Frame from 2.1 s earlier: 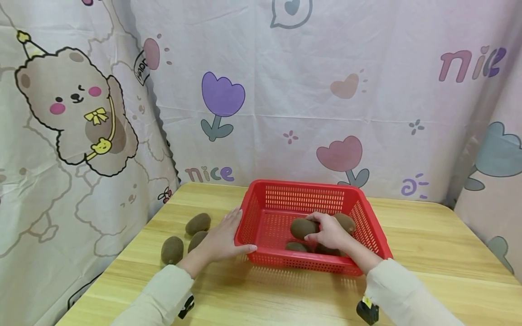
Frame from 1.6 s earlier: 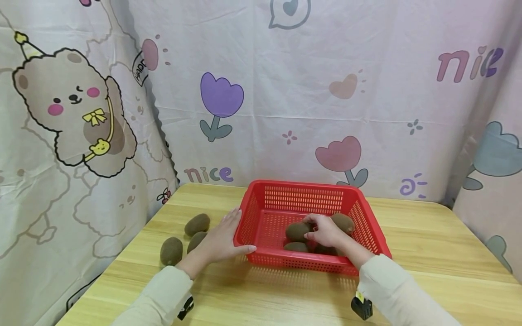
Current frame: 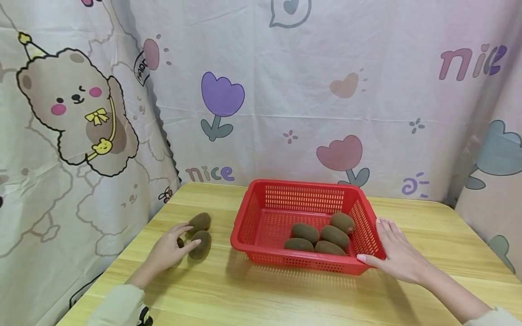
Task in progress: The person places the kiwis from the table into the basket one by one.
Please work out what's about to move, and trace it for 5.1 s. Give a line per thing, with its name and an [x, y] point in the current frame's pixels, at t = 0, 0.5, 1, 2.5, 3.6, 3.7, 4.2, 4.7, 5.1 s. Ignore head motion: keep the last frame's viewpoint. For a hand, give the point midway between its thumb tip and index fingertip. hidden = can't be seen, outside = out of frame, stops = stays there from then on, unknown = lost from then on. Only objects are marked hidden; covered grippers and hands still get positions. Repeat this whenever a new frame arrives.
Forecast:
brown kiwi: [177, 245] [177, 245] [168, 249] [177, 239] [215, 224] [221, 221] [242, 218] [265, 230] [266, 237]
left hand: [188, 235] [179, 241] [169, 249] [171, 243] [211, 226] [216, 224] [240, 223] [261, 234] [260, 244]

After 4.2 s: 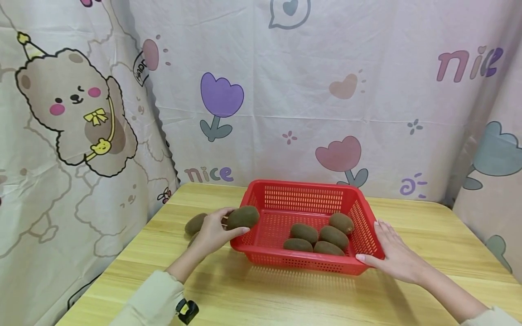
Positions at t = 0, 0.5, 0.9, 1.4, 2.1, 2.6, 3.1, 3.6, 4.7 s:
brown kiwi: [242, 218] [264, 230] [266, 237] [267, 243] [270, 224] stops
brown kiwi: [193, 241] [193, 241] [193, 241] [193, 241] [193, 241] [193, 241] [202, 243] [199, 244] [207, 238]
left hand: [239, 223] [261, 234] [259, 244] [263, 244] [239, 216] [210, 226] [195, 242] [188, 248] [197, 242]

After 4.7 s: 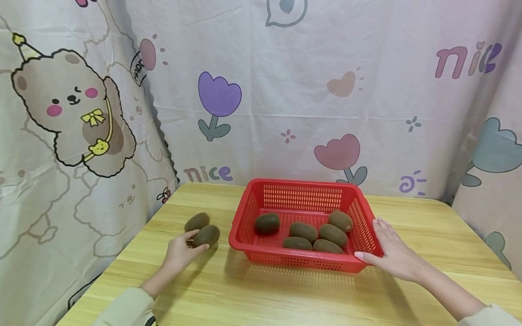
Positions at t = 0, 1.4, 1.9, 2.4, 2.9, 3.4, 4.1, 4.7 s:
brown kiwi: [206, 237] [254, 217] [273, 233] [271, 239] stops
left hand: [196, 241] [247, 220] [269, 234] [264, 238] [254, 210] [225, 204] [191, 212] [186, 224]

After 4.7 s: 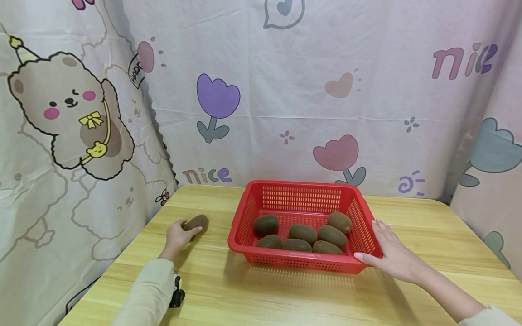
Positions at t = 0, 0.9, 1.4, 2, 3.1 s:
brown kiwi: [196, 225] [198, 221] [205, 208] [228, 202] hidden
left hand: [185, 227] [188, 224] [195, 210] [220, 204] unknown

